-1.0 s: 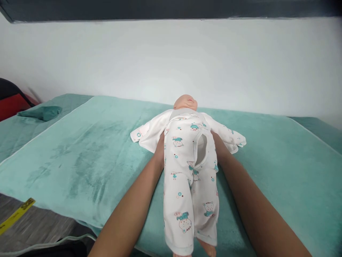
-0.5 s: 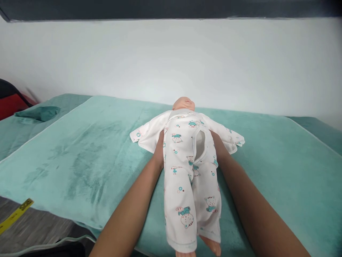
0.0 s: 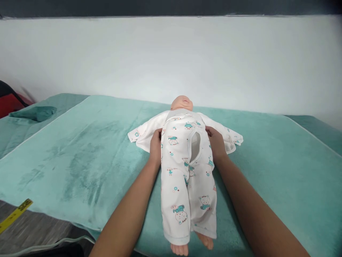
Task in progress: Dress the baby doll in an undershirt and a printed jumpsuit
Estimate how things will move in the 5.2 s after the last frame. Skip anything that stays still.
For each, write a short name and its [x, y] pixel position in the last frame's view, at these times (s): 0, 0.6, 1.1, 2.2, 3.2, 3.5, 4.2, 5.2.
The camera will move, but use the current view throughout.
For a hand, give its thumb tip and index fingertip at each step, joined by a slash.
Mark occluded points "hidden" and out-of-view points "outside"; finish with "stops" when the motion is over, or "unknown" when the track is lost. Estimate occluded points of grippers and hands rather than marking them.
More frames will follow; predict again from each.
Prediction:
white printed baby pants: [188, 175] [188, 175] [189, 176] [187, 175] [181, 178] [187, 174] [189, 186] [190, 186]
right hand: [201, 135]/[199, 129] [202, 136]/[197, 134] [209, 128]/[205, 125] [173, 114]/[177, 116] [180, 184]/[176, 181] [196, 243]/[186, 228] outside outside

